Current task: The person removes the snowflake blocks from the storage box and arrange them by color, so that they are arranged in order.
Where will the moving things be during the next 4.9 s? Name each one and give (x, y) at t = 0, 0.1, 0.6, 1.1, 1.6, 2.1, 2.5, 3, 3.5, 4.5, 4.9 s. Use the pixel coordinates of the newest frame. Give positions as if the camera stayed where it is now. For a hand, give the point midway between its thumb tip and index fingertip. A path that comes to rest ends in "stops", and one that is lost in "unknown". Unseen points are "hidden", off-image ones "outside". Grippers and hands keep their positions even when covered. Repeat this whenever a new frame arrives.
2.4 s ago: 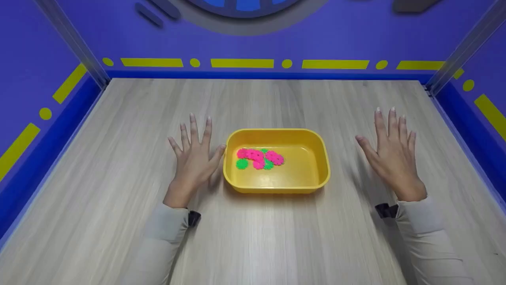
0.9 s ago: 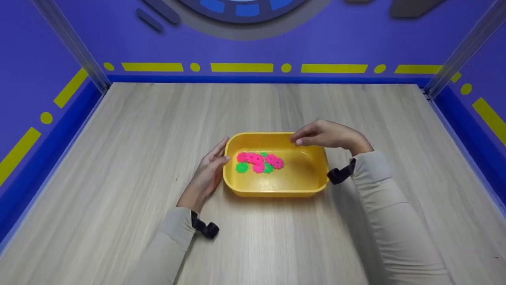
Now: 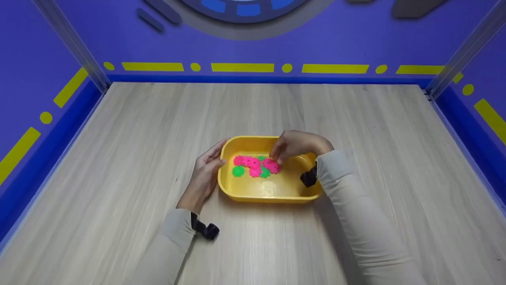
pink snowflake block: (274, 167) (273, 167) (272, 168) (274, 170) (274, 169) (276, 169) (277, 169) (280, 163) (284, 157) (299, 144) (308, 139)
right hand: (278, 164) (278, 165) (276, 169) (277, 171) (277, 170) (279, 168) (280, 167) (283, 161) (287, 156) (303, 144) (312, 138)

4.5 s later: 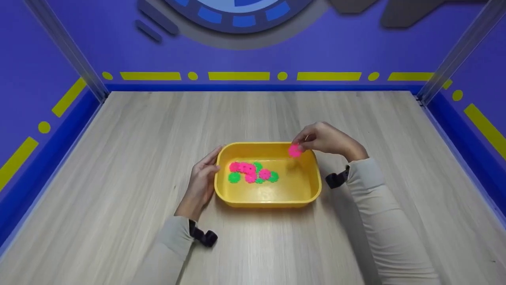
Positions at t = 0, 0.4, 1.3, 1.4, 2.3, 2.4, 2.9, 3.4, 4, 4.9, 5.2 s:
pink snowflake block: (295, 150) (304, 145) (323, 144) (325, 146) (326, 153) stops
right hand: (299, 150) (308, 144) (328, 144) (330, 146) (331, 153) stops

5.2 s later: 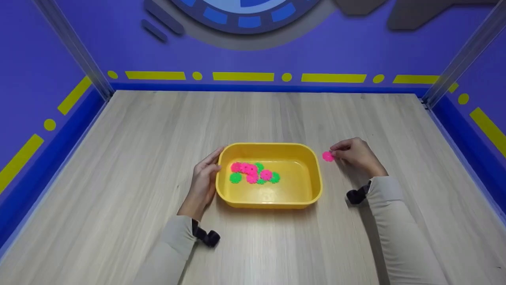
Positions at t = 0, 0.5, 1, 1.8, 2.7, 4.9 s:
right hand: (333, 155) (335, 153) (332, 148) (314, 143) (286, 157) (271, 173)

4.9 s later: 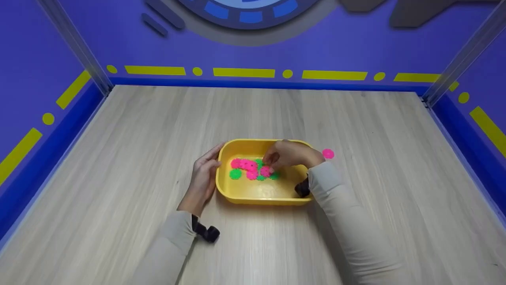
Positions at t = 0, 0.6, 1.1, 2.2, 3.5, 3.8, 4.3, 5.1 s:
pink snowflake block: (266, 171) (266, 171) (265, 172) (266, 174) (266, 169) (269, 165) (277, 160) (295, 152)
right hand: (271, 170) (270, 171) (269, 173) (270, 175) (271, 169) (274, 165) (281, 161) (299, 151)

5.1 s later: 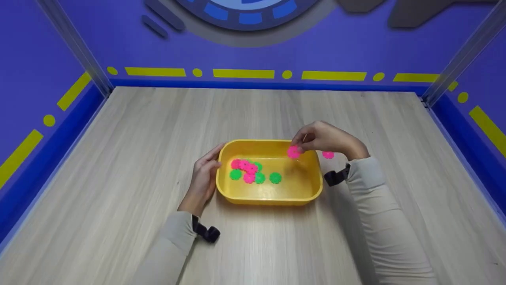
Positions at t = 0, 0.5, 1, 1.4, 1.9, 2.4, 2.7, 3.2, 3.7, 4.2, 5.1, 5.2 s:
pink snowflake block: (294, 152) (306, 148) (318, 145) (327, 144) (333, 148) (339, 152) stops
right hand: (299, 152) (310, 148) (324, 144) (332, 144) (339, 148) (344, 153) stops

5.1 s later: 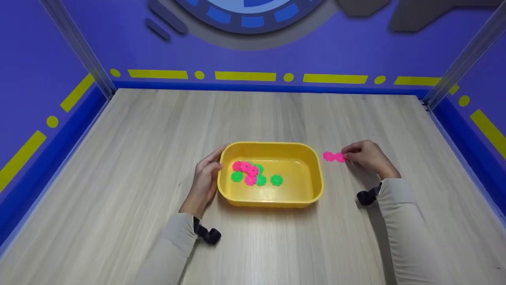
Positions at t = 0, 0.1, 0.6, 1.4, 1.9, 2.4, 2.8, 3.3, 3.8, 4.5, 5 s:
right hand: (345, 158) (345, 158) (345, 149) (318, 140) (296, 150) (279, 159) (271, 164) (262, 169) (255, 172) (255, 176) (257, 176)

